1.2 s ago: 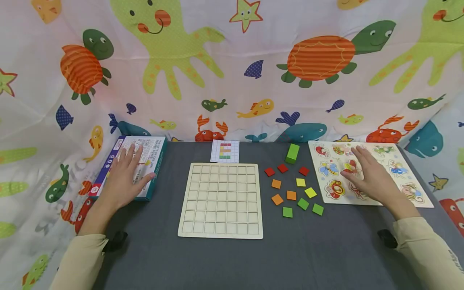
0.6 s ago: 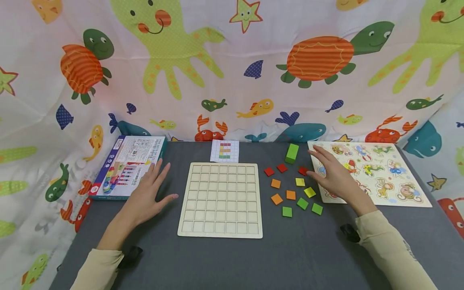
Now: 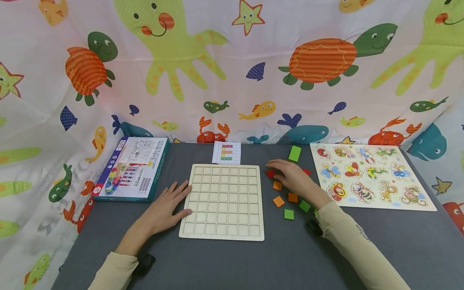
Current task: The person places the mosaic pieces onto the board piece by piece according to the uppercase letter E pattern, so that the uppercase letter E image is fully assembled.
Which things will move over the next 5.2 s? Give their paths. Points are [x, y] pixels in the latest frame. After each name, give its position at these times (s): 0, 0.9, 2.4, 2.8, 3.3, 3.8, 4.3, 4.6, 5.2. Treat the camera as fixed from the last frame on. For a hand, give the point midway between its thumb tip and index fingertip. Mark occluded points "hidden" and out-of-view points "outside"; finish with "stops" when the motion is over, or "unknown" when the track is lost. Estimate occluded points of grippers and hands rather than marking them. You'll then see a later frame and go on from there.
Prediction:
red square tile: [270, 173] [270, 174] [215, 179] stops
red square tile: [284, 170] [284, 170] [284, 170] [284, 170] [284, 170] [286, 171] [275, 172] [261, 172] [228, 176]
right hand: [271, 172] [267, 172] [215, 174] [238, 166] [279, 165] [282, 170] [273, 168] [259, 168] [227, 171]

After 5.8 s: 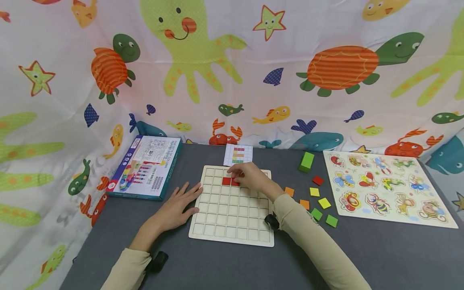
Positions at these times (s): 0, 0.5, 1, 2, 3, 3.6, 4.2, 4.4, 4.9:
red square tile: [318, 180] [318, 180] [318, 180] [312, 180] [264, 184] [245, 183] stops
right hand: [232, 176] [260, 174] [314, 171] [313, 174] [262, 179] [244, 177] [243, 177] [250, 176] [297, 179]

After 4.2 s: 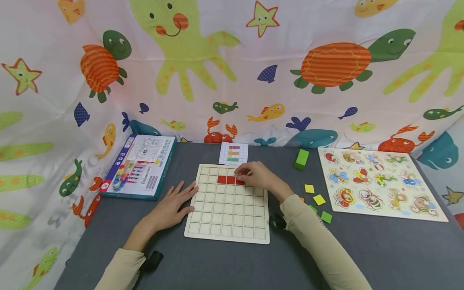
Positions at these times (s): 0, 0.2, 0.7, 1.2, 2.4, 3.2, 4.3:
yellow square tile: [310, 188] [310, 188] [310, 188] [309, 189] [291, 185] [247, 184] [221, 188]
right hand: [239, 175] [245, 174] [292, 176] [308, 186] [284, 179] [243, 181] [218, 185]

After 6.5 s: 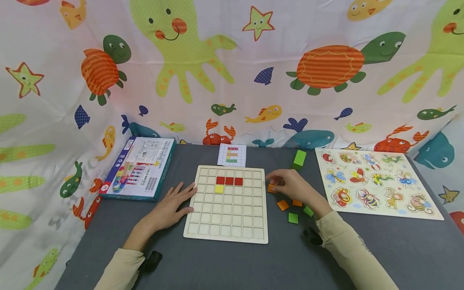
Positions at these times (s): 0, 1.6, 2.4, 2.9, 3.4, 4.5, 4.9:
orange square tile: [273, 188] [218, 198] stops
orange square tile: [283, 205] [283, 205] [283, 205] [283, 205] [284, 204] [243, 195] [228, 198]
right hand: [270, 185] [217, 193] [249, 187] [279, 196] [281, 201] [240, 190] [227, 192]

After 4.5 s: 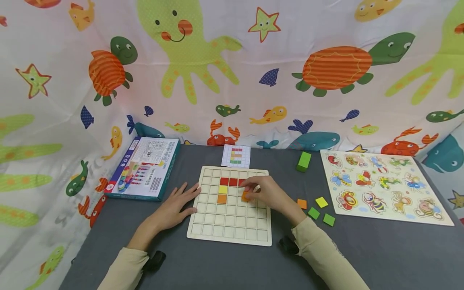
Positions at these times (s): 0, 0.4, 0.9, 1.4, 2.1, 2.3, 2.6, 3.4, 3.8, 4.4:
orange square tile: [246, 197] [232, 199] stops
orange square tile: [302, 204] [302, 204] [302, 204] [301, 204] [301, 203] [301, 203] [298, 201] [259, 194] [244, 198] [241, 200]
right hand: [244, 191] [231, 194] [230, 195] [263, 187] [298, 201] [298, 200] [294, 196] [256, 189] [241, 192] [238, 196]

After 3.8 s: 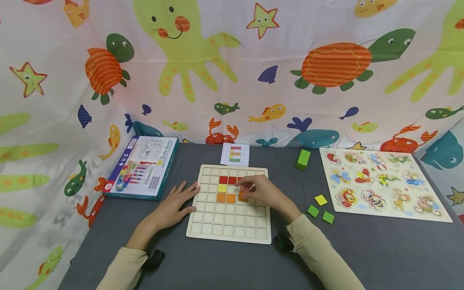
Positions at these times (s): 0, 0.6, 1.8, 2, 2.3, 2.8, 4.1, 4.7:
yellow square tile: [320, 200] [320, 200] [320, 200] [321, 199] [319, 197] [294, 194] [223, 205] [219, 208]
right hand: [240, 191] [237, 194] [315, 195] [317, 197] [315, 194] [293, 187] [223, 200] [220, 203]

